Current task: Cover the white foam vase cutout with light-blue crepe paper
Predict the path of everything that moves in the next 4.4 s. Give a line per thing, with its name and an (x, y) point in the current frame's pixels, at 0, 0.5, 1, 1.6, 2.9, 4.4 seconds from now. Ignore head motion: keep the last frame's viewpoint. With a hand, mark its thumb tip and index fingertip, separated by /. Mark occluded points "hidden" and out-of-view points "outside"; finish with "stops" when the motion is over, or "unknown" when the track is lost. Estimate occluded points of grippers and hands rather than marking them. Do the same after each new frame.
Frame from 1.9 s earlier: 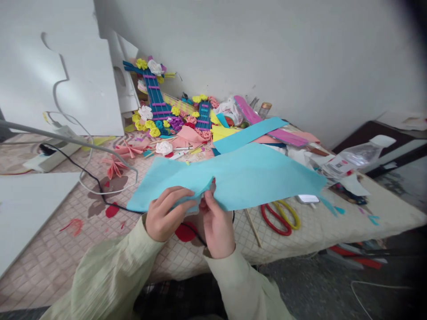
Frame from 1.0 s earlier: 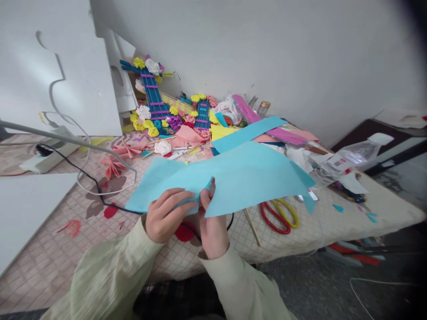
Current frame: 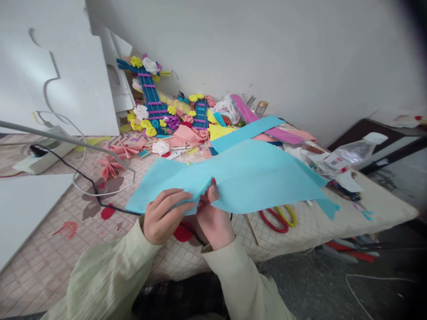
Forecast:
white foam vase cutout with light-blue crepe paper attached: (223, 175) (224, 177) (222, 152) (178, 103) hidden (149, 167)
white hot glue gun with orange trigger: hidden hidden (216, 178) (223, 181) (274, 191) (328, 220)
left hand: (181, 206)/(192, 207) (180, 207)/(193, 208) (167, 171)/(179, 170) (109, 126)/(105, 112) unknown
right hand: (212, 186)/(208, 191) (212, 182)/(207, 190) (201, 223)/(197, 229) (216, 189)/(223, 194) (264, 201)/(259, 198) (328, 240)/(301, 236)

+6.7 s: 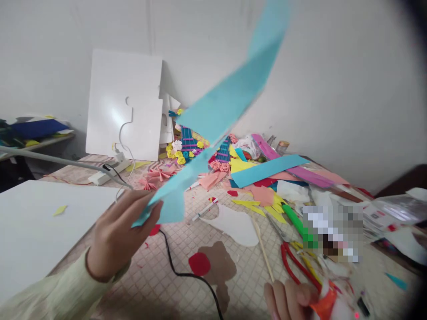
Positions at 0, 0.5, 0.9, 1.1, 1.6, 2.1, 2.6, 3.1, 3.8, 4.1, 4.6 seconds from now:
white foam vase cutout with light-blue crepe paper attached: (200, 160) (190, 215) (190, 215) (190, 215) (190, 215) (195, 216) (201, 218) (183, 230) (173, 229) (173, 217) (165, 210)
white hot glue gun with orange trigger: hidden (332, 315) (291, 284) (287, 281) (290, 285) (295, 288) (248, 236) (242, 230) (232, 205) (231, 191) (220, 188)
left hand: (158, 209)/(160, 204) (179, 280)/(187, 261) unknown

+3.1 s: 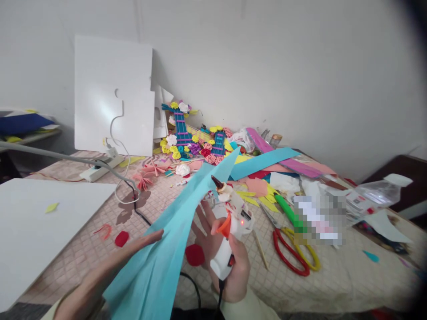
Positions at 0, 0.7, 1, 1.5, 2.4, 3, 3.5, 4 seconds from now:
white foam vase cutout with light-blue crepe paper attached: (179, 218) (169, 218) (169, 207) (161, 201) (171, 199) (171, 203) (173, 205) (174, 206)
white hot glue gun with orange trigger: (236, 216) (226, 194) (225, 180) (214, 178) (248, 214) (234, 215) (234, 210) (234, 207)
left hand: (140, 277)/(157, 240) (194, 184)/(186, 189) (188, 182)/(179, 186) (178, 175)/(182, 164) (189, 170)/(178, 181) (198, 172)/(180, 175) (199, 174)/(181, 179) (202, 174)/(182, 178)
right hand: (230, 235)/(217, 235) (227, 203)/(214, 209) (222, 189)/(212, 193) (212, 183)/(201, 190) (241, 229)/(227, 223) (223, 227)/(213, 233) (224, 219)/(215, 227) (224, 216)/(215, 230)

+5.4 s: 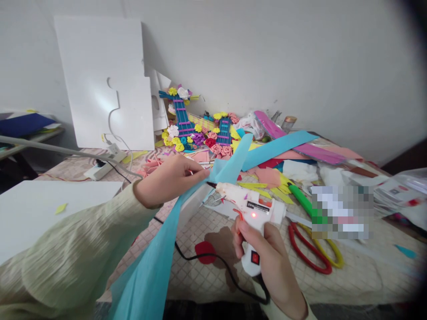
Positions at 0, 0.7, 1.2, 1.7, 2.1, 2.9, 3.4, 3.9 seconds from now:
white foam vase cutout with light-blue crepe paper attached: (180, 212) (181, 212) (181, 213) (183, 215) (180, 216) (177, 223) (177, 234) (176, 228)
white hot glue gun with orange trigger: (252, 210) (252, 221) (252, 216) (254, 217) (257, 219) (255, 247) stops
left hand: (210, 172)/(188, 181) (210, 172)/(194, 186) (211, 173)/(190, 185) (196, 216)/(195, 191) (178, 226)/(175, 213) (177, 237)/(181, 221) (185, 249)/(182, 207) (176, 236)/(179, 217)
right hand: (240, 220)/(240, 247) (241, 238)/(236, 257) (241, 231)/(240, 258) (242, 231)/(241, 257) (246, 233)/(243, 257) (243, 270)/(245, 302) (242, 270)/(240, 296) (242, 272)/(243, 303)

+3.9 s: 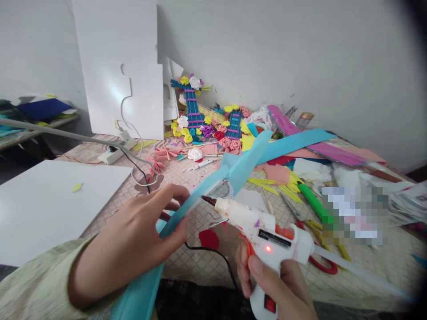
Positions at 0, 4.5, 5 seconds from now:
white foam vase cutout with light-blue crepe paper attached: (185, 212) (218, 226) (247, 235)
thin wooden stick: hidden (302, 238) (380, 281)
left hand: (186, 219)/(189, 201) (158, 247)/(158, 236) (179, 219)/(193, 212)
right hand: (249, 258)/(247, 287) (260, 254)/(256, 237) (279, 257)/(279, 237)

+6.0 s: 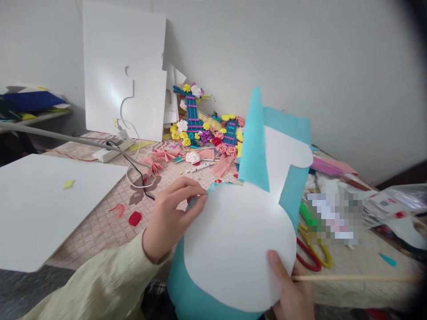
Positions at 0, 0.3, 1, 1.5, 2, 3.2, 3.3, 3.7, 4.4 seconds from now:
thin wooden stick: (347, 278) (346, 293) (354, 292) (352, 288) (352, 279) (350, 298) stops
left hand: (204, 198)/(208, 200) (207, 206)/(216, 203) (176, 188)/(221, 190) (171, 212)/(220, 193) (158, 206)/(213, 210) (189, 212)/(191, 212) (190, 213)/(193, 215) (191, 213)/(196, 213) (191, 218)/(191, 220)
right hand: (270, 253)/(266, 244) (272, 256)/(268, 246) (280, 260)/(274, 246) (277, 259)/(269, 247) (279, 257)/(276, 240) (278, 259)/(275, 248) (278, 259)/(274, 249) (278, 258)/(278, 249) (276, 259)/(277, 252)

